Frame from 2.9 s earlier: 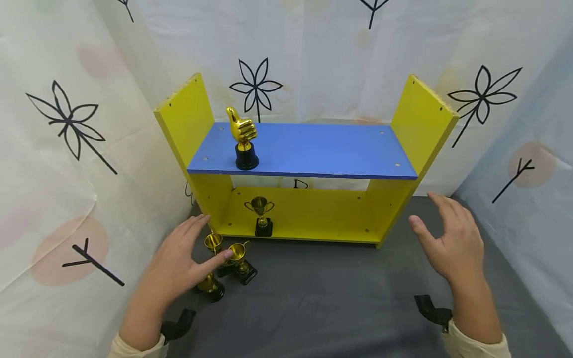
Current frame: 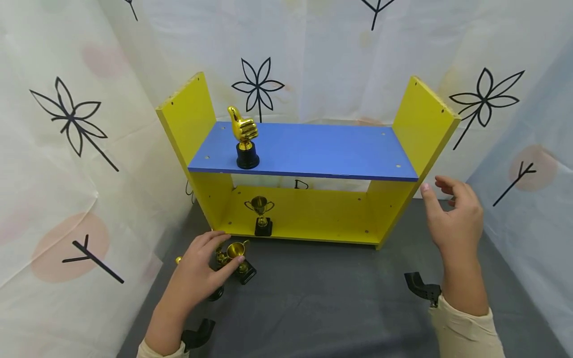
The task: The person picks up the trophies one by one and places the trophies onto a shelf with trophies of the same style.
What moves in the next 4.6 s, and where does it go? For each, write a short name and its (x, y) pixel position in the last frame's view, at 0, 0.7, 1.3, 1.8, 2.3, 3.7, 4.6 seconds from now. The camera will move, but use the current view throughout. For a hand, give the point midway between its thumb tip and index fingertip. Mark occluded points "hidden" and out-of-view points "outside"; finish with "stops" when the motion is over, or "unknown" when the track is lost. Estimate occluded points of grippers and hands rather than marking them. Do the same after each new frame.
right hand: (434, 180) (429, 176) (425, 175) (423, 172) (423, 170) (418, 161) (411, 161)

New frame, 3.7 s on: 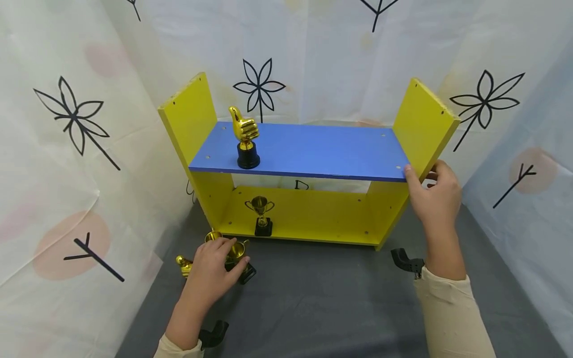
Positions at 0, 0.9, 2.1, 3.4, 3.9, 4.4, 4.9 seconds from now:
small gold cup trophy with black base: (240, 260) (240, 260) (245, 263) (254, 263) (256, 263) stops
left hand: (240, 253) (240, 253) (246, 257) (255, 257) (258, 257) stops

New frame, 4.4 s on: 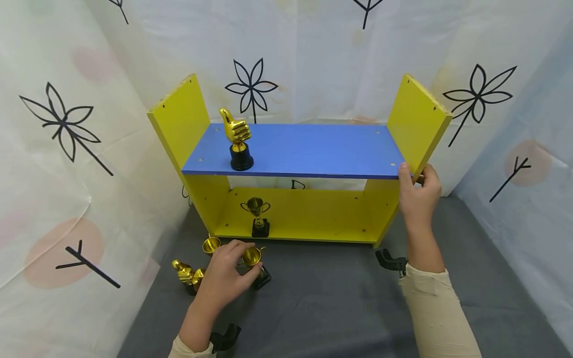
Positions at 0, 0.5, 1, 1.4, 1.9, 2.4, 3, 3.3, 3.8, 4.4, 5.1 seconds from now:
small gold cup trophy with black base: (256, 266) (256, 266) (259, 267) (259, 267) (259, 266) (260, 268) (261, 268) (262, 268) (265, 266) (267, 265) (270, 265)
left hand: (258, 259) (258, 259) (261, 261) (261, 261) (261, 261) (261, 261) (264, 261) (265, 261) (270, 261) (272, 262) (277, 263)

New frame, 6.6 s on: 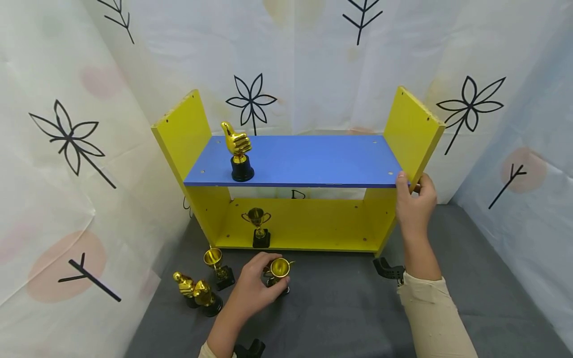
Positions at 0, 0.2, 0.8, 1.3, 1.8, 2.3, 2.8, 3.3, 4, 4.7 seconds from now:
small gold cup trophy with black base: (279, 273) (280, 273) (282, 271) (284, 271) (285, 270) (288, 268) (289, 267) stops
left hand: (286, 271) (286, 269) (287, 267) (289, 266) (290, 265) (292, 263) (293, 263) (294, 261) stops

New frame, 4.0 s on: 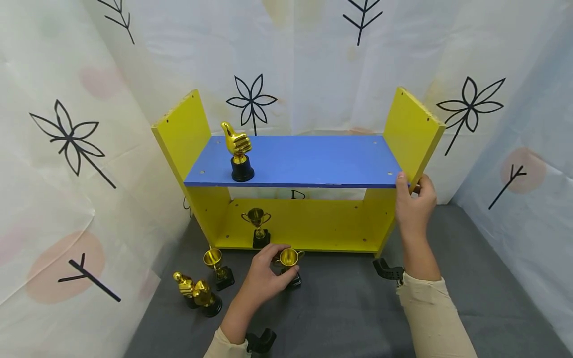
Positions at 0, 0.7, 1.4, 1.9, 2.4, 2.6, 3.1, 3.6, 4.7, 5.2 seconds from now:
small gold cup trophy with black base: (290, 266) (290, 263) (290, 260) (291, 257) (291, 254) (291, 253) (291, 251) (291, 247) (292, 242) (292, 241)
left hand: (294, 260) (294, 257) (295, 254) (295, 251) (296, 249) (296, 248) (296, 246) (296, 241) (298, 236) (294, 234)

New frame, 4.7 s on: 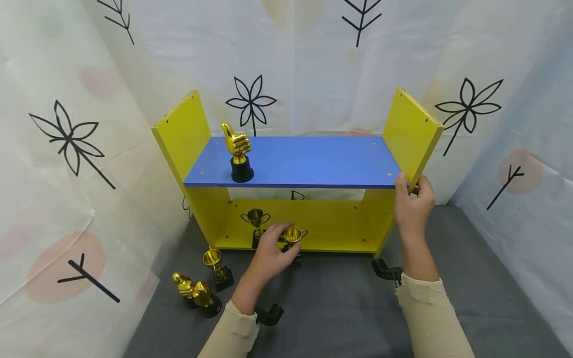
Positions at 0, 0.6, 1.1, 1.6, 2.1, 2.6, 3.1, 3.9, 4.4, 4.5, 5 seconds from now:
small gold cup trophy with black base: (292, 243) (292, 242) (290, 240) (291, 238) (294, 236) (295, 233) stops
left hand: (297, 236) (293, 234) (292, 234) (291, 231) (294, 228) (297, 225) (298, 222) (295, 223) (294, 230) (293, 231) (292, 236)

